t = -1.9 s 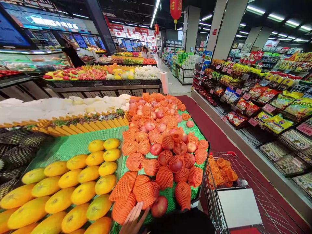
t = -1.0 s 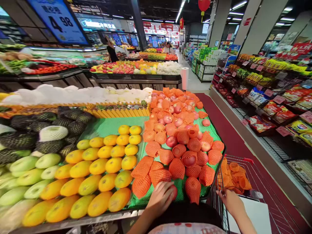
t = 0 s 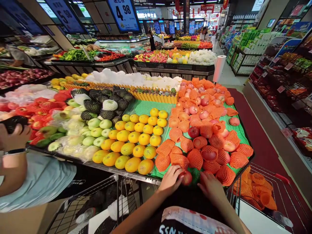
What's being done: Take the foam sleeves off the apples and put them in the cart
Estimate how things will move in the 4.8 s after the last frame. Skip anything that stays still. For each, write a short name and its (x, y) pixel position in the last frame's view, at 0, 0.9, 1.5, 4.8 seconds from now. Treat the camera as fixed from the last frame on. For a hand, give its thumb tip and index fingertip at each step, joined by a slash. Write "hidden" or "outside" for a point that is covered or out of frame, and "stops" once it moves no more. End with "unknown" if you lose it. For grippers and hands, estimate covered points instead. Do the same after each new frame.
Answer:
red apple: (186, 178) (211, 175) (186, 177) (191, 178)
red apple: (179, 161) (177, 160) (168, 152) (181, 165)
orange foam sleeve: (179, 161) (177, 160) (169, 152) outside
left hand: (181, 175)/(183, 170) (185, 169)/(187, 168) (167, 148)/(169, 147) (185, 171)/(180, 161)
right hand: (198, 183)/(199, 175) (217, 166)/(199, 174) (185, 188)/(183, 171) (253, 198)/(263, 194)

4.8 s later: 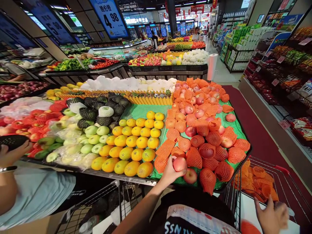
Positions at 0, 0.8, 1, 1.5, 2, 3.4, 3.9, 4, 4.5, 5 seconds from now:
red apple: (179, 164) (176, 174) stops
orange foam sleeve: (165, 149) (165, 149) (165, 149) (165, 149) (165, 149) hidden outside outside hidden hidden
red apple: (161, 163) (161, 163) (161, 163) (161, 163) (161, 163) (161, 163) (163, 163) (163, 162) (164, 162) (195, 184)
orange foam sleeve: (161, 163) (161, 163) (161, 163) (161, 163) (161, 163) (161, 163) (163, 163) (163, 162) (164, 162) (195, 184)
left hand: (184, 170)/(178, 160) (180, 179)/(174, 162) (181, 179)/(175, 163) (183, 181)/(177, 167) (174, 166)/(173, 161) (182, 169)/(187, 164) (161, 171)/(165, 154) (163, 169)/(165, 153) (167, 167)/(162, 151) (195, 207)/(194, 164)
right hand: (253, 191)/(264, 186) (189, 183)/(190, 171) (190, 183)/(190, 171) (192, 186)/(192, 171) (194, 181)/(191, 171) unknown

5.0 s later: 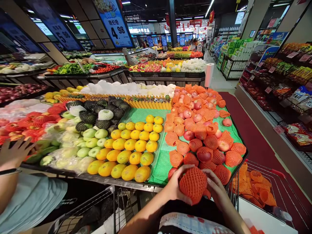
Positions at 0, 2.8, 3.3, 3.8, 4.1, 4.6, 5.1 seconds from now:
red apple: (193, 185) (190, 167) (178, 164) (162, 159) (160, 162) (163, 161) (161, 169)
left hand: (193, 208)/(192, 166) (195, 181)/(186, 158) (174, 168)/(181, 159) (168, 166)/(164, 151) (164, 172)/(162, 154) (167, 168)/(164, 157) (159, 180)/(163, 163)

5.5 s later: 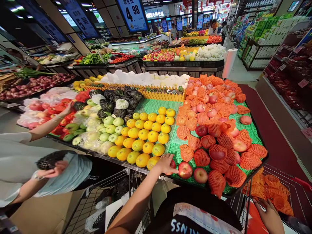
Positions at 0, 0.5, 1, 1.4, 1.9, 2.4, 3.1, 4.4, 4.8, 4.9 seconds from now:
red apple: (187, 153) (188, 153) (200, 164) (203, 166) (212, 172) (220, 178) (218, 180) hidden (187, 155) (187, 155)
orange foam sleeve: (187, 153) (188, 153) (200, 164) (204, 167) (213, 174) (203, 162) hidden hidden hidden hidden
left hand: (177, 172)/(175, 156) (190, 160)/(187, 146) (201, 163)/(199, 159) (205, 166)/(201, 160) (205, 165)/(201, 165) (192, 154)/(189, 155) (213, 192)/(215, 167) unknown
right hand: (255, 200)/(257, 201) (256, 204)/(256, 203) (225, 193)/(222, 183) (204, 175)/(207, 164) (219, 175)/(223, 169) (219, 178)/(218, 172) (217, 180)/(216, 176) unknown

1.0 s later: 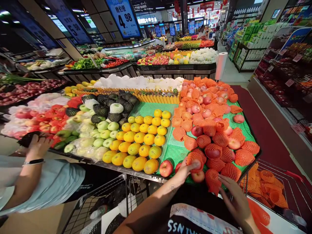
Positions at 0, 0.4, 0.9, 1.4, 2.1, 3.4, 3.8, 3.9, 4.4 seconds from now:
red apple: (195, 162) (198, 164) (207, 168) (215, 175) (213, 177) hidden (184, 155) stops
orange foam sleeve: (195, 162) (197, 164) (206, 169) (196, 158) hidden hidden hidden hidden hidden
left hand: (197, 162)/(195, 158) (201, 164)/(197, 159) (200, 163)/(197, 164) (187, 153)/(185, 155) (209, 189)/(210, 164) unknown
right hand: (221, 189)/(217, 179) (200, 173)/(202, 162) (214, 172)/(218, 166) (214, 175)/(214, 170) (212, 177)/(211, 173) unknown

